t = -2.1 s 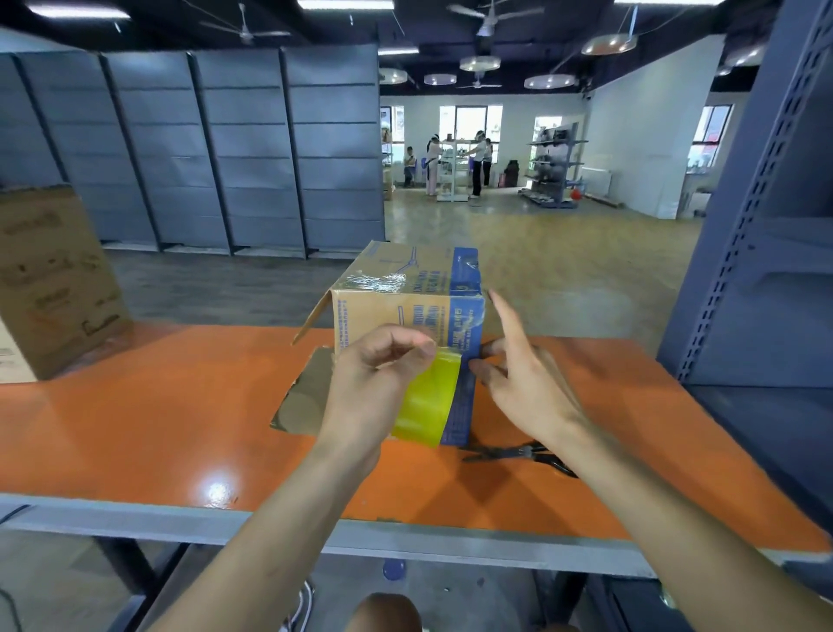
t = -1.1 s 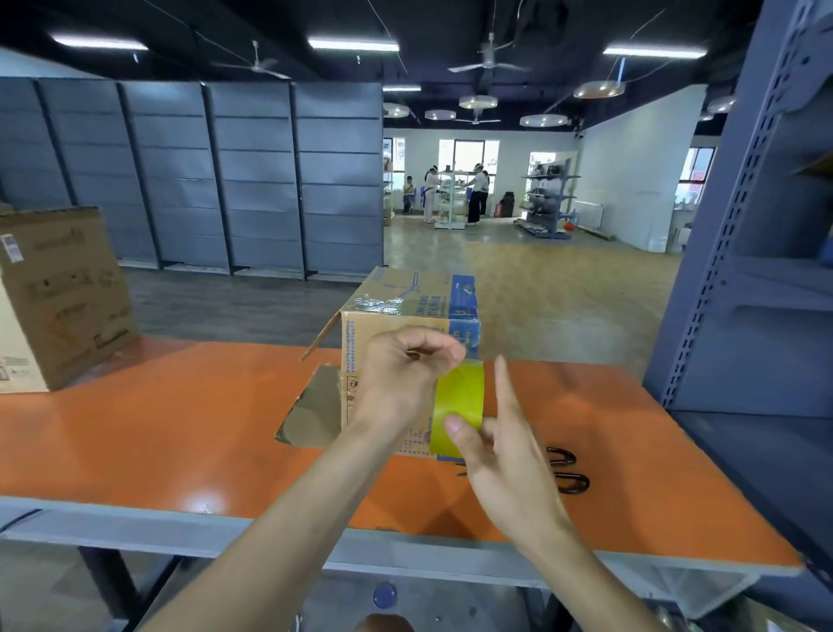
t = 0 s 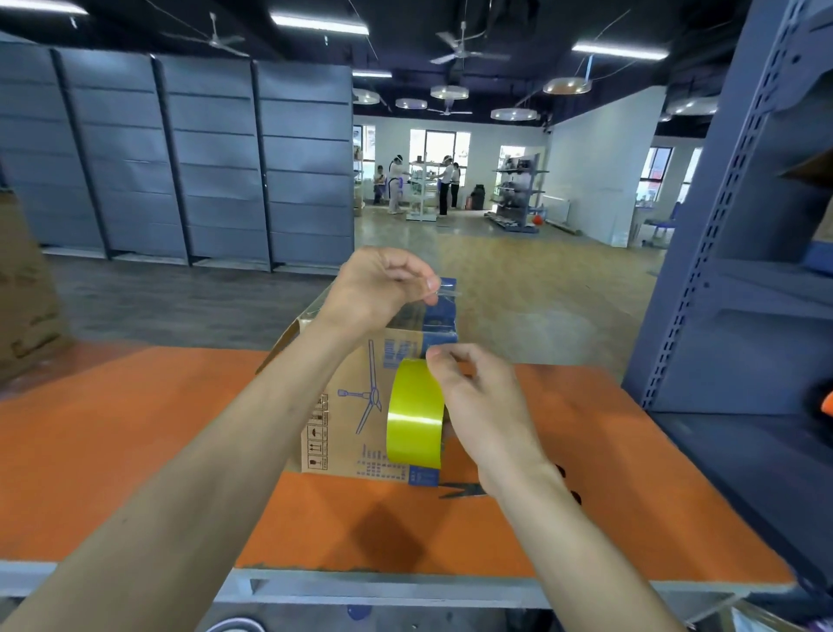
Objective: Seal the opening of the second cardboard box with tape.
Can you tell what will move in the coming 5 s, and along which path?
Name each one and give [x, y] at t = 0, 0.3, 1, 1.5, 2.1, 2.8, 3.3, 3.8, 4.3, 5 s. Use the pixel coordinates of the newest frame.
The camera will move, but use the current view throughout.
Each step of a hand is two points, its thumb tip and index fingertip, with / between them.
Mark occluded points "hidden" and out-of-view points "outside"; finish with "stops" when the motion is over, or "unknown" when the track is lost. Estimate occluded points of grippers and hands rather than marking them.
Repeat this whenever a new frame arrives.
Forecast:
yellow tape roll: [416, 412] [420, 419] [420, 415] [424, 420] [425, 425] [446, 420] [444, 434] stops
black-handled scissors: [484, 490] [484, 490] [484, 490] [484, 490] [484, 490] [484, 490] [484, 490] [484, 490] [517, 493] [584, 423]
left hand: [438, 283]/[437, 287] [442, 296]/[435, 299] [433, 286]/[430, 293] [439, 301]/[430, 309] [446, 314]/[444, 321] [453, 316]/[457, 298] [456, 325]/[453, 301] [443, 371]/[420, 370] [440, 376]/[447, 383] [450, 371]/[453, 380]
right hand: [435, 344]/[427, 352] [436, 350]/[427, 357] [438, 351]/[428, 349] [441, 356]/[432, 355] [443, 356]/[433, 358] [453, 374]/[466, 355] [448, 368]/[465, 380] [486, 391]/[468, 405] [553, 499]/[518, 468] [594, 442]/[574, 426]

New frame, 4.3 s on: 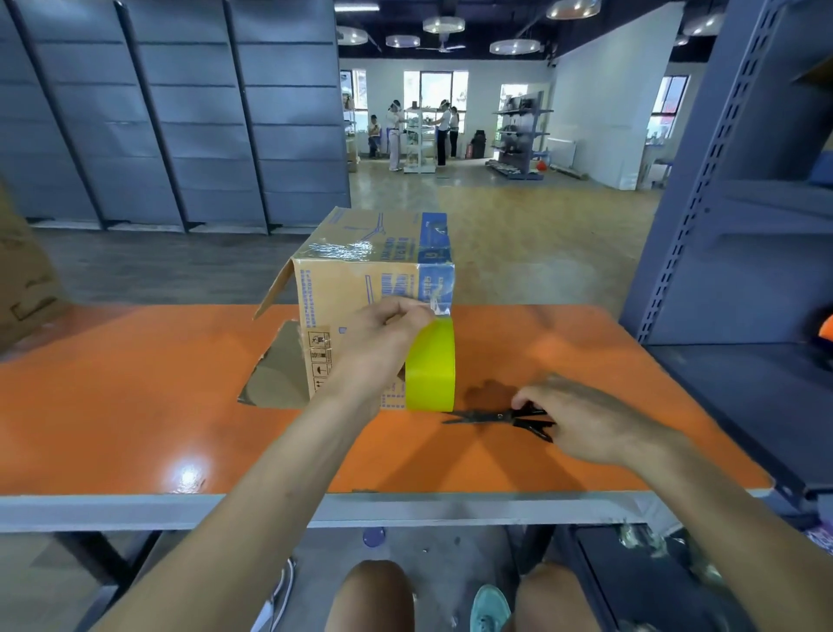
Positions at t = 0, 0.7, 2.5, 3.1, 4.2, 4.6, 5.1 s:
yellow tape roll: [431, 365] [429, 362] [420, 363] [405, 393] [422, 372] [407, 378] [410, 383]
black-handled scissors: [505, 417] [563, 339] [472, 423] stops
left hand: [426, 309]/[433, 317] [435, 303]/[438, 312] [429, 304]/[433, 312] [423, 336]/[424, 339] [436, 312]/[449, 319] [423, 319]/[433, 326] [429, 329]/[436, 337]
right hand: [542, 424]/[508, 397] [577, 362]/[558, 348] [514, 384]/[490, 384] [435, 268]/[428, 248] [433, 291]/[431, 250] [404, 286]/[426, 261] [447, 277]/[432, 248]

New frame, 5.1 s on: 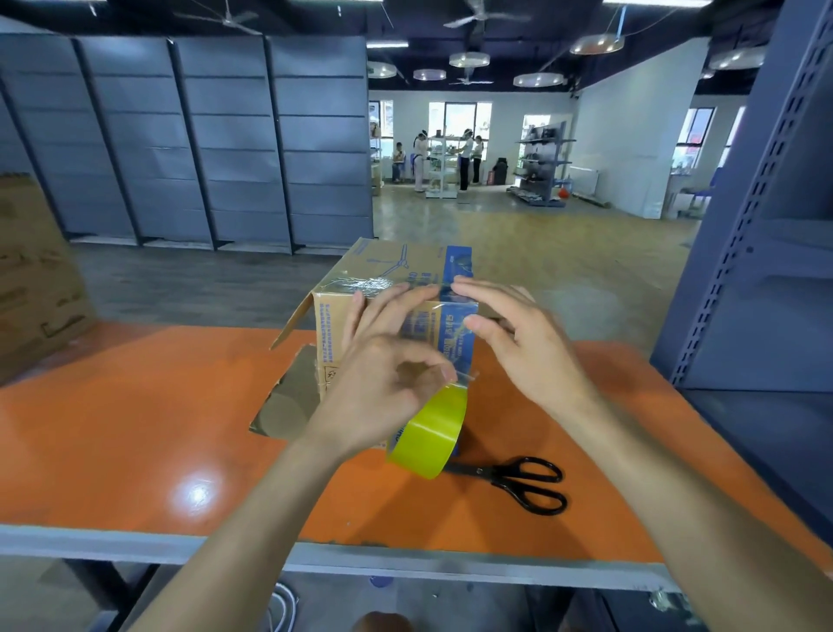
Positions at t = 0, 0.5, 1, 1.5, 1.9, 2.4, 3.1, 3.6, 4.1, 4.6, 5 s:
yellow tape roll: [429, 430] [420, 427] [377, 439] [456, 471] [391, 437] [364, 396] [342, 451] [292, 519] [327, 479] [302, 406] [388, 472]
small cardboard box with blue stripe: [393, 336] [394, 337] [391, 341] [401, 331] [394, 341] [396, 333] [397, 284] [343, 357] [345, 355] [367, 359] [349, 352]
left hand: [452, 373]/[459, 381] [437, 370]/[445, 382] [398, 385]/[406, 397] [484, 418]/[485, 430] [413, 384]/[419, 393] [372, 320]/[388, 323] [357, 384]/[368, 390] [321, 432]/[331, 452] [350, 393]/[365, 409] [315, 346]/[325, 357] [410, 391]/[426, 408]
right hand: [471, 316]/[457, 284] [470, 301]/[456, 286] [473, 304]/[458, 289] [499, 315]/[471, 286] [477, 297]/[456, 287] [469, 316]/[462, 312] [456, 383]/[476, 331] [382, 440]/[370, 402] [439, 269]/[467, 254] [460, 312]/[452, 296] [447, 318]/[455, 257]

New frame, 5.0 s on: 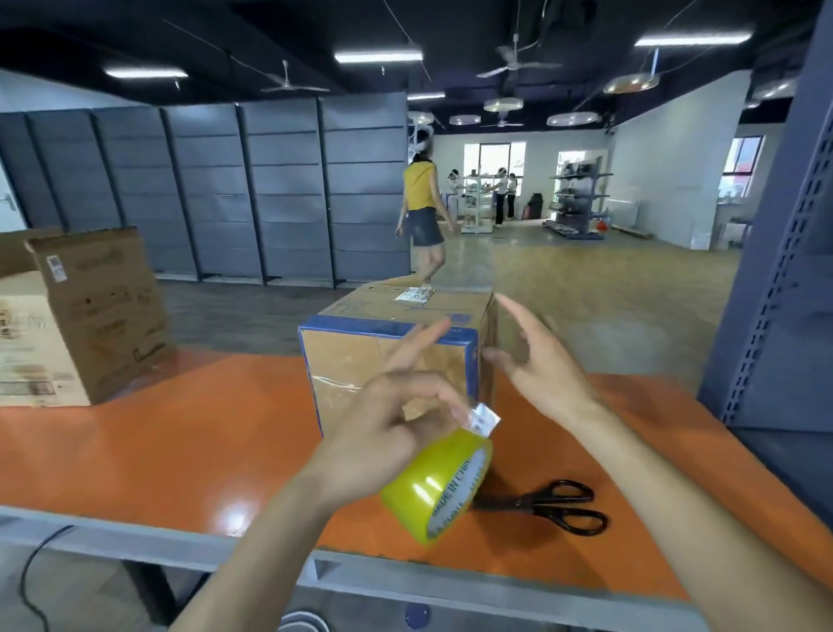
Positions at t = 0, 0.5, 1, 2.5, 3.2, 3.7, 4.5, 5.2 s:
yellow tape roll: [437, 483] [384, 458] [330, 438] [460, 416] [449, 418] [453, 415] [475, 397] [486, 389]
small cardboard box with blue stripe: [400, 378] [400, 377] [400, 374] [438, 370] [433, 362] stops
left hand: [456, 413]/[471, 427] [404, 399]/[413, 415] [348, 377]/[354, 392] [477, 348]/[493, 362] [469, 365]/[471, 376] [469, 362]/[471, 372] [480, 340]/[490, 349] [485, 328]/[493, 321]
right hand: [486, 349]/[493, 294] [450, 348]/[455, 313] [456, 334]/[462, 317] [500, 341]/[498, 313] [481, 328]/[472, 307] [486, 333]/[477, 312] [484, 323]/[479, 315] [486, 375]/[497, 331]

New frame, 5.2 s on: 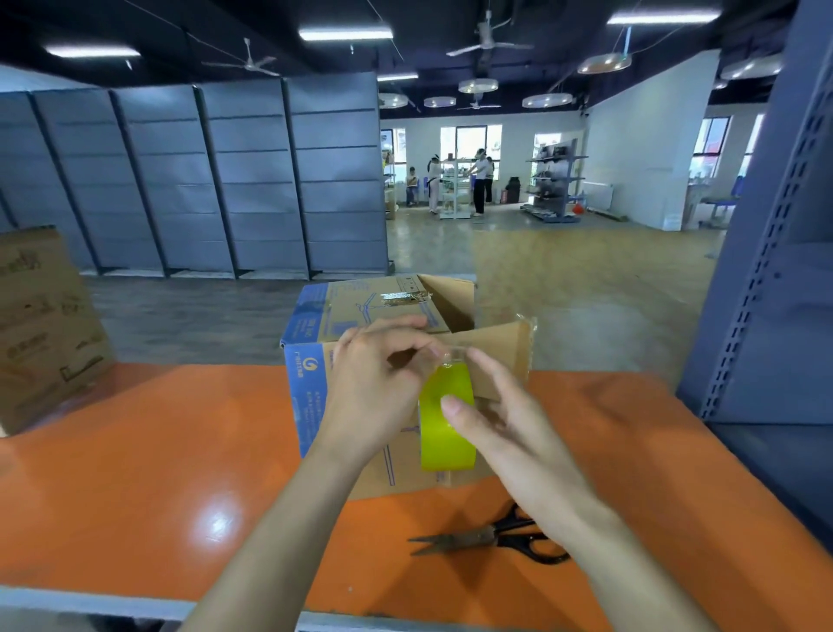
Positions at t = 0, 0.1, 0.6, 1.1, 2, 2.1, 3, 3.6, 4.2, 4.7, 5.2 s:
yellow tape roll: [446, 416] [449, 407] [445, 452] [450, 433] [450, 426] [451, 425] [449, 431] [460, 445] [468, 430] [460, 444] [451, 438]
small cardboard box with blue stripe: [389, 382] [389, 382] [389, 382] [389, 382] [389, 382] [389, 382] [392, 386] [386, 390] [379, 403] stops
left hand: [444, 344]/[454, 334] [439, 334]/[452, 332] [425, 308]/[439, 313] [430, 293]/[431, 310] [424, 302]/[411, 338] [426, 303]/[404, 333] [438, 321]/[456, 315] [416, 365]/[454, 335] [451, 351]/[460, 331] [443, 373]/[468, 337] [464, 336]/[442, 350]
right hand: [443, 404]/[459, 345] [453, 397]/[466, 338] [446, 397]/[472, 367] [438, 388]/[460, 354] [446, 384]/[455, 353] [446, 381]/[455, 350] [445, 395]/[447, 364] [462, 392]/[453, 354] [467, 369]/[443, 354] [465, 397]/[458, 346] [452, 397]/[452, 345]

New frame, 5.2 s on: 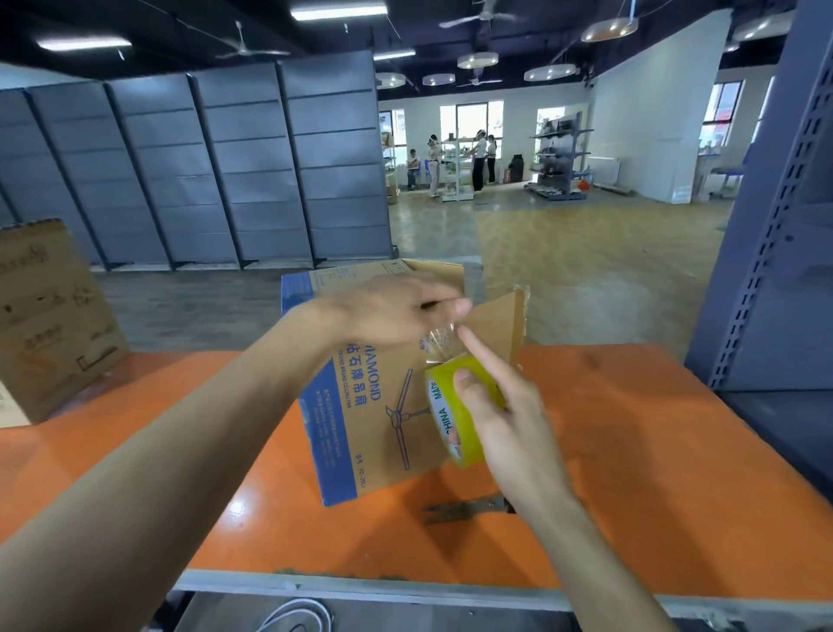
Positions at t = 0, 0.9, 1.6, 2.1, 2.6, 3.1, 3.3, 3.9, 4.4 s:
yellow tape roll: [459, 409] [461, 423] [460, 424] [459, 422] [464, 418] [452, 423] stops
black-handled scissors: [497, 504] [497, 504] [497, 504] [507, 507] [527, 507] [579, 410] [558, 383] [531, 366] [559, 426]
left hand: [469, 309]/[448, 325] [457, 330]/[455, 312] [461, 350]/[432, 282] [437, 357]/[431, 304] [504, 405]/[471, 377] [484, 408]/[432, 376] [439, 374]/[409, 373] [442, 374]/[451, 386] [441, 370]/[449, 385]
right hand: [459, 369]/[457, 318] [456, 394]/[469, 365] [497, 385]/[476, 374] [532, 491]/[500, 480] [559, 515]/[530, 496] [596, 433]/[562, 403] [572, 406]/[544, 381] [550, 384]/[517, 366] [588, 429]/[557, 415]

